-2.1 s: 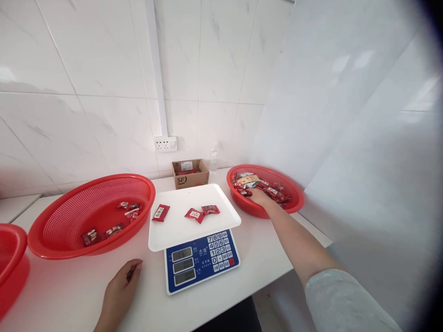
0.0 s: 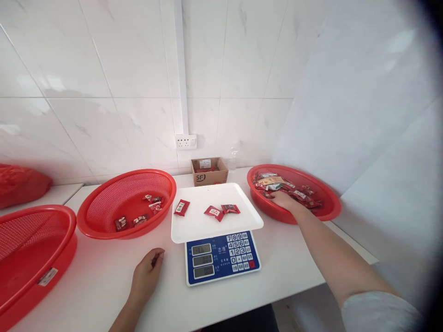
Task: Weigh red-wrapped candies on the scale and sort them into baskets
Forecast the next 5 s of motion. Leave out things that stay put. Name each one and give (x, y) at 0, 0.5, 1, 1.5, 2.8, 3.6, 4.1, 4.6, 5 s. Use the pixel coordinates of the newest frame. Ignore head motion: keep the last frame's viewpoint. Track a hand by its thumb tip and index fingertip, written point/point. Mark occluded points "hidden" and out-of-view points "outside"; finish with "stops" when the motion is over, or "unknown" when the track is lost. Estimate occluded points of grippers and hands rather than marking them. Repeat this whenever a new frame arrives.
red and yellow snack packet: hidden hidden hidden hidden (280, 189) (238, 217) (228, 223) (223, 227) (222, 228)
small dark red candy: hidden hidden hidden hidden (277, 180) (254, 221) (224, 236) (224, 206) (215, 206)
right hand: (266, 200)/(265, 202) (267, 199)/(265, 204) (267, 200)/(269, 204) (268, 200)/(269, 200) (277, 185)/(280, 188) (251, 225)/(249, 221) (225, 239)/(222, 233) (227, 209)/(223, 203) (214, 206)/(211, 202)

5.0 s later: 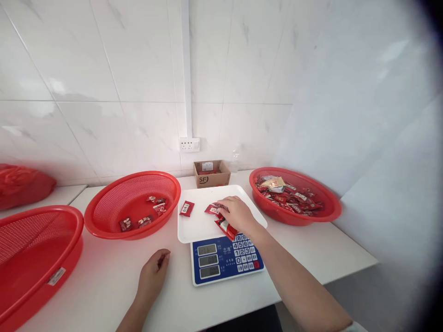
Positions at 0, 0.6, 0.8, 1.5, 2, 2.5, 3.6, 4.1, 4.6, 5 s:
red plastic basket: (133, 205) (133, 205) (133, 205) (133, 205) (133, 205) (133, 205) hidden (6, 278) (38, 269) (38, 269)
red plastic basket with sticker: (35, 258) (35, 258) (35, 258) (35, 258) (35, 258) (35, 258) (35, 258) (35, 258) (129, 199) (135, 196)
red candy with barcode: (187, 208) (199, 211) (204, 218) stops
red and yellow snack packet: (228, 228) (231, 236) (228, 227) (227, 224) stops
left hand: (168, 255)/(170, 255) (168, 256)/(170, 256) (168, 255)/(171, 256) (168, 255)/(170, 256) (151, 252)/(152, 246) (98, 218)/(75, 210) unknown
right hand: (219, 206)/(215, 202) (192, 221)/(194, 224) (215, 213)/(213, 204) (204, 226)/(202, 210) (279, 239)/(279, 232) (283, 247)/(282, 242) (280, 248)/(281, 243) stops

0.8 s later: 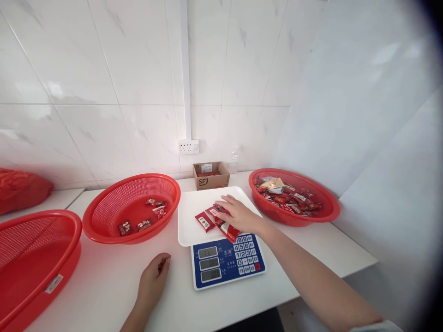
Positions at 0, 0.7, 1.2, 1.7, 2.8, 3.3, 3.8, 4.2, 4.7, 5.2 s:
red plastic basket: (132, 208) (132, 208) (132, 208) (132, 208) hidden (2, 287) (39, 279) stops
red plastic basket with sticker: (33, 263) (33, 263) (33, 263) (33, 263) (33, 263) (33, 263) (129, 203) (136, 201) stops
left hand: (169, 260)/(171, 260) (169, 260)/(171, 260) (152, 256)/(152, 251) (97, 222)/(73, 215) unknown
right hand: (216, 216)/(214, 206) (205, 229)/(202, 213) (280, 241)/(280, 234) (284, 249)/(283, 244) (282, 250)/(282, 245) (281, 250)/(280, 246) stops

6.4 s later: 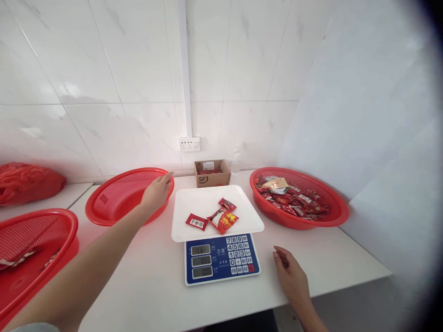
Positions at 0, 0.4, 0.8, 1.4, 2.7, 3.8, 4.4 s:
red candy with barcode: (197, 221) (197, 221) (199, 220) hidden hidden (131, 205) (131, 205)
red and yellow snack packet: (224, 219) (224, 219) (224, 219) (233, 220) hidden (150, 204) (150, 204)
red candy with white dots: hidden hidden hidden hidden hidden (279, 199) (222, 203)
left hand: (170, 181)/(173, 173) (180, 208)/(185, 199) (194, 225)/(207, 213) (243, 220)/(236, 204) unknown
right hand: (276, 253)/(274, 249) (275, 253)/(274, 248) (275, 253)/(274, 248) (275, 253)/(274, 248) (276, 252)/(274, 248) (276, 197)/(278, 196) (227, 199)/(223, 197)

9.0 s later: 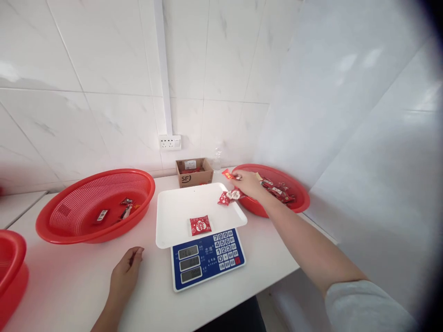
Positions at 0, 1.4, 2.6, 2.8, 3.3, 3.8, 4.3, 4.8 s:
dark red packet with round logo: (235, 195) (219, 219) stops
small red candy: (228, 175) hidden (260, 239) (259, 246) (266, 233) (238, 221) (212, 215) hidden
right hand: (230, 181)/(230, 180) (205, 194)/(205, 190) (257, 229)/(259, 224) (256, 239)/(259, 232) (262, 229)/(266, 225) (229, 217)/(228, 214) (214, 214)/(205, 206) (255, 227)/(252, 224)

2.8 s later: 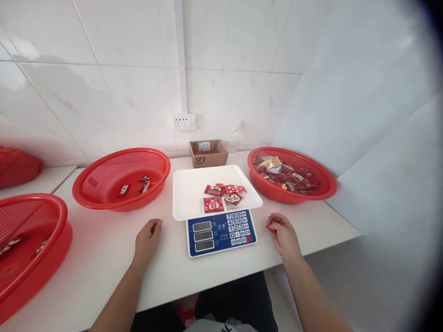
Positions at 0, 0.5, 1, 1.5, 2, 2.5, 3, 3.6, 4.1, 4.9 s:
small red candy: (272, 227) (282, 215) (254, 201) (227, 194) hidden hidden hidden hidden hidden hidden
right hand: (269, 221)/(274, 214) (278, 211)/(283, 207) (245, 196)/(244, 193) (229, 192)/(220, 184) (271, 208)/(268, 205) (254, 217)/(252, 212) (245, 211)/(245, 207) (245, 212)/(245, 208) (245, 212)/(244, 205) (246, 221)/(245, 208)

